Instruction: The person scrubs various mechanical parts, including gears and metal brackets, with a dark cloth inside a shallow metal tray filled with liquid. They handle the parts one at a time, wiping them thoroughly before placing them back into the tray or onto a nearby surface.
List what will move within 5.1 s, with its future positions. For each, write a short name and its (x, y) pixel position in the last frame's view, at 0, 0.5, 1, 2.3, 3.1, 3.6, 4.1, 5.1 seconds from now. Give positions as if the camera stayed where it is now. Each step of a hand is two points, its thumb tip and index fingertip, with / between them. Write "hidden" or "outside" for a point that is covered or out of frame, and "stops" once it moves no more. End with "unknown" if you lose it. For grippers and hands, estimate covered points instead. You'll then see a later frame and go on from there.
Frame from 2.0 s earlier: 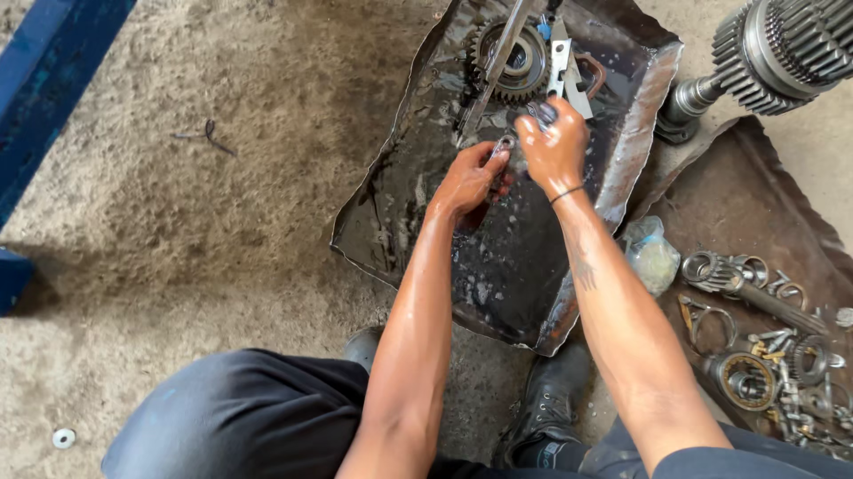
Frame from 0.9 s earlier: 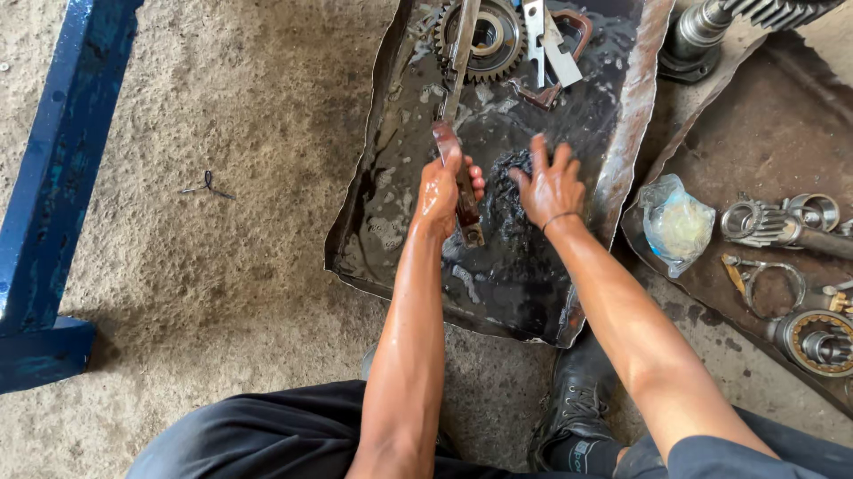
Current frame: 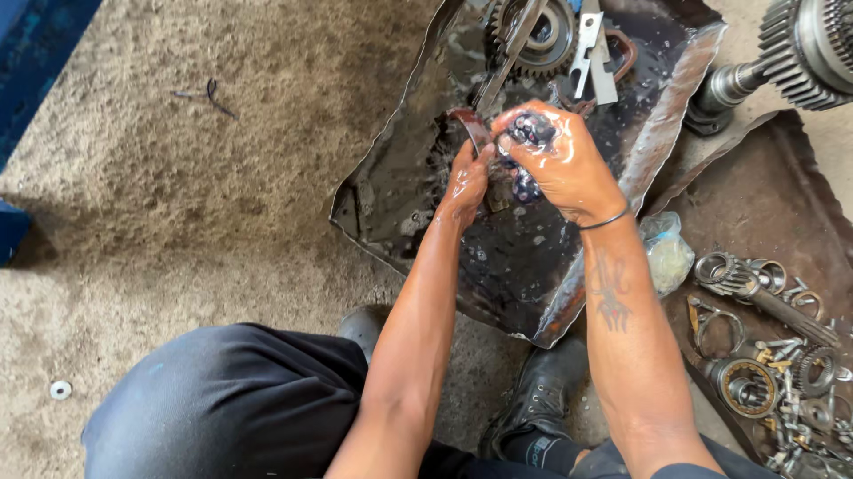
dark wet cloth: (529, 146) (544, 153) (558, 187) (512, 174) (499, 178) (518, 201) (507, 194) (555, 184)
curved reddish-brown metal bracket: (481, 144) (482, 146) (492, 153) (467, 142) (462, 146) (464, 151) (463, 151) (471, 161)
left hand: (491, 145)/(494, 134) (489, 143)/(496, 138) (495, 140)/(505, 140) (468, 139)/(489, 152) (458, 141)/(482, 148) (458, 143)/(481, 147) (454, 139)/(479, 146) (459, 146)/(482, 151)
right hand: (509, 142)/(520, 112) (528, 152)/(540, 153) (568, 180)/(591, 155) (506, 182)/(522, 181) (496, 184)/(512, 176) (521, 193)/(519, 182) (512, 198)/(507, 183) (534, 210)/(541, 178)

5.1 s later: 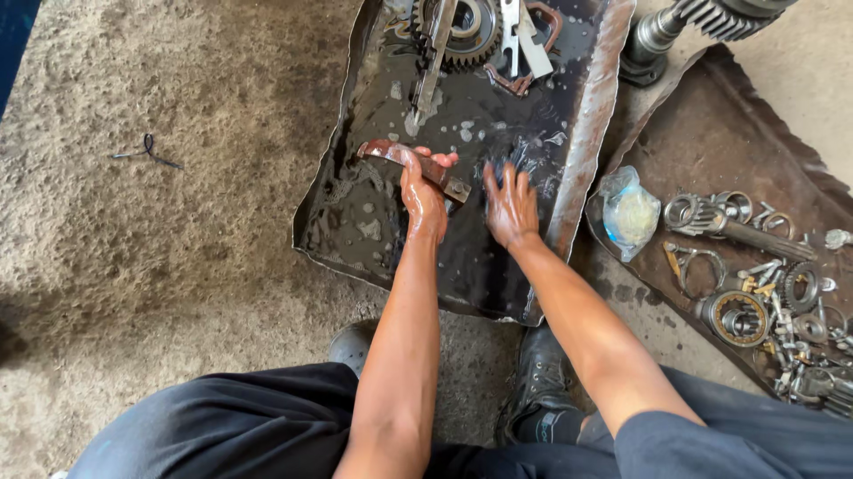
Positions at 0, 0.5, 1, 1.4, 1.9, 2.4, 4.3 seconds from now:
dark wet cloth: (504, 169) (489, 184) (492, 134) (470, 90) (502, 158) (494, 233) (494, 233)
curved reddish-brown metal bracket: (418, 164) (419, 157) (422, 151) (435, 100) (421, 140) (447, 126) (524, 73)
left hand: (404, 151)/(427, 152) (406, 147)/(429, 147) (413, 139)/(437, 138) (468, 133)/(482, 146) (426, 129)/(443, 130) (477, 127)/(457, 127) (534, 163)/(525, 165)
right hand: (491, 197)/(491, 166) (496, 187)/(491, 163) (484, 116)/(467, 102) (440, 79)/(442, 96) (487, 148)/(484, 155) (476, 157)/(460, 160) outside

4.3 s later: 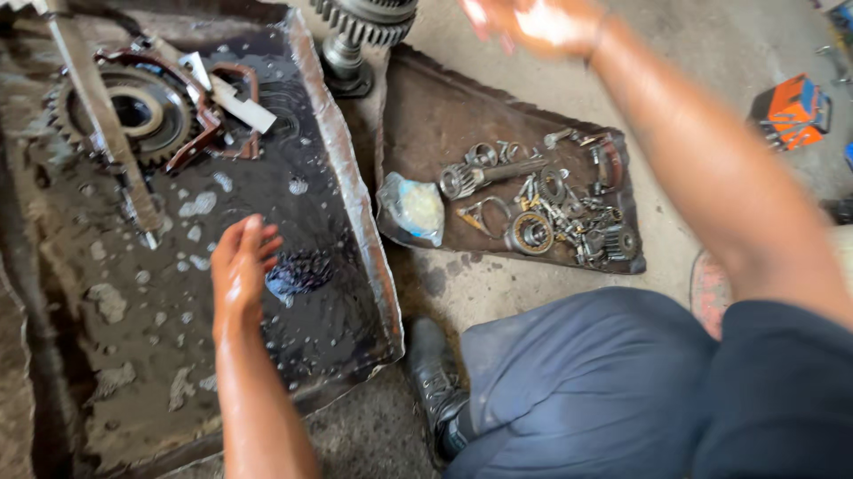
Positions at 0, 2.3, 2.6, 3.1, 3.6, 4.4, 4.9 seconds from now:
angled reddish-brown metal bracket with two holes: (610, 162) (653, 165) (587, 138) (228, 190) (242, 246) (205, 257) (168, 269)
small brass-colored bolt: hidden hidden (574, 127) (252, 217) (263, 286) hidden hidden
left hand: (252, 221)/(257, 221) (233, 307)/(221, 299) (332, 254)/(318, 230) (208, 232)/(196, 232) (209, 261)/(207, 284) (193, 290)/(186, 309) (182, 289)/(181, 315)
right hand: (498, 36)/(490, 40) (681, 156)/(679, 161) (620, 106)/(606, 122) (298, 142)/(272, 161) (266, 306)/(264, 274) (406, 230)/(404, 210) (314, 282)/(300, 248)

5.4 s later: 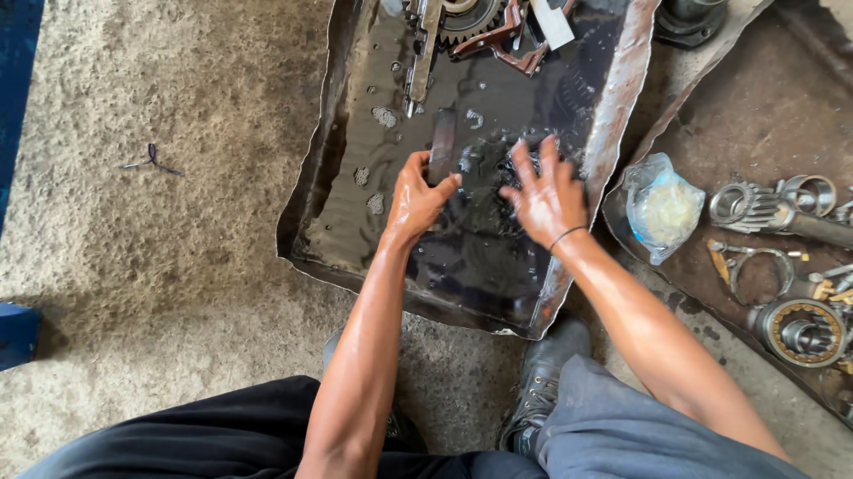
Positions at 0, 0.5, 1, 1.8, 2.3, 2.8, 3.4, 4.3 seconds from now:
dark wet cloth: (517, 170) (515, 178) (472, 159) (467, 146) (469, 114) (470, 100) (461, 101) (470, 74)
angled reddish-brown metal bracket with two holes: (443, 146) (448, 148) (464, 145) (465, 126) (469, 167) (467, 149) (470, 154) (469, 145)
left hand: (456, 178)/(437, 159) (462, 183)/(447, 172) (478, 175)/(460, 158) (483, 175)/(471, 174) (479, 185)/(467, 183) (478, 173)/(466, 173) (481, 171)/(468, 168) (482, 166)/(467, 165)
right hand: (510, 192)/(519, 153) (508, 179)/(509, 167) (447, 168)/(456, 136) (463, 146)/(467, 121) (457, 102)/(469, 103) (463, 87)/(470, 86) (463, 84)/(463, 72) (472, 64)/(473, 61)

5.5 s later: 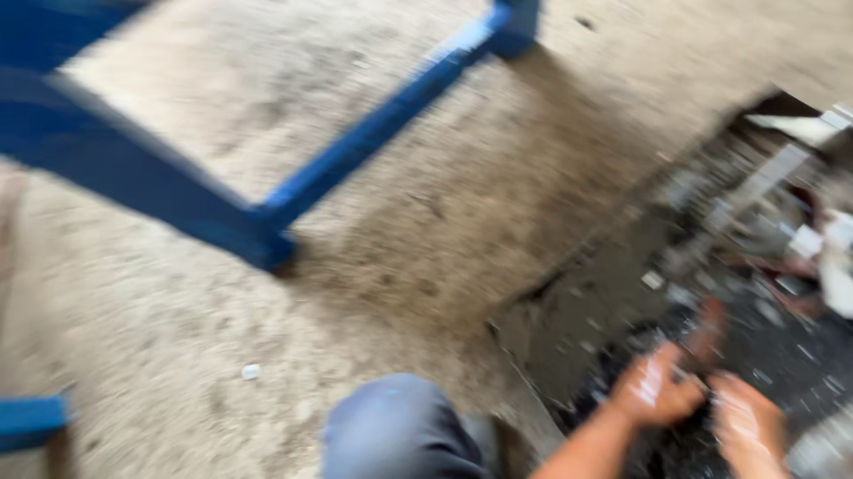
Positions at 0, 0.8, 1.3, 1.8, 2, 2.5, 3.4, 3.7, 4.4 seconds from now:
dark wet cloth: hidden (741, 349) (736, 332) (704, 331) (743, 308) (723, 344) (730, 327) (760, 396) (791, 401)
angled reddish-brown metal bracket with two holes: (705, 335) hidden hidden (727, 314) (709, 368) (746, 331) (728, 345) (723, 350) (719, 330)
left hand: (706, 391)/(684, 362) (698, 384)/(684, 360) (669, 354)/(660, 336) (698, 389)/(697, 364) (711, 394)/(700, 375) (714, 386)/(705, 370) (715, 391)/(712, 367) (711, 393)/(703, 372) (717, 351)/(713, 356)
right hand: (719, 380)/(722, 378) (717, 327)/(734, 338) (731, 333)/(750, 345) (700, 341)/(722, 320) (741, 307)/(754, 304) (725, 352)/(746, 334) (729, 334)/(737, 322) (763, 388)/(774, 377) (760, 412)/(780, 398)

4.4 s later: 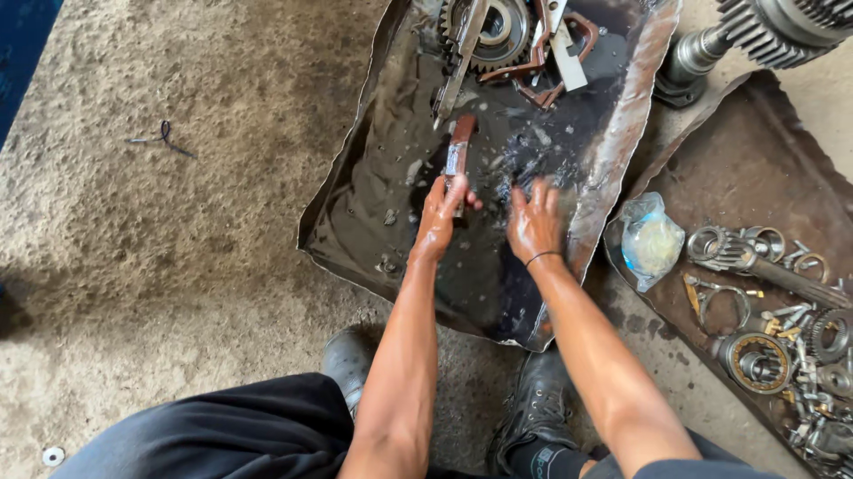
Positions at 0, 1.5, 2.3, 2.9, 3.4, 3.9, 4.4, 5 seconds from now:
dark wet cloth: (530, 180) (516, 214) (472, 200) (533, 212) (535, 211) (520, 209) (474, 200) (513, 194)
angled reddish-brown metal bracket with two holes: (457, 157) (455, 174) (418, 178) (450, 186) (448, 206) (432, 193) (419, 180) (431, 182)
left hand: (462, 178)/(467, 181) (467, 166)/(486, 182) (406, 159)/(430, 172) (465, 177)/(485, 195) (421, 182)/(445, 198) (395, 167)/(424, 177) (401, 156)/(430, 167) (412, 152)/(437, 166)
right hand: (518, 202)/(524, 182) (508, 220)/(528, 221) (471, 211)/(487, 206) (526, 207)/(536, 217) (548, 189)/(557, 194) (514, 193)/(517, 186) (471, 191)/(481, 191) (524, 196)/(513, 171)

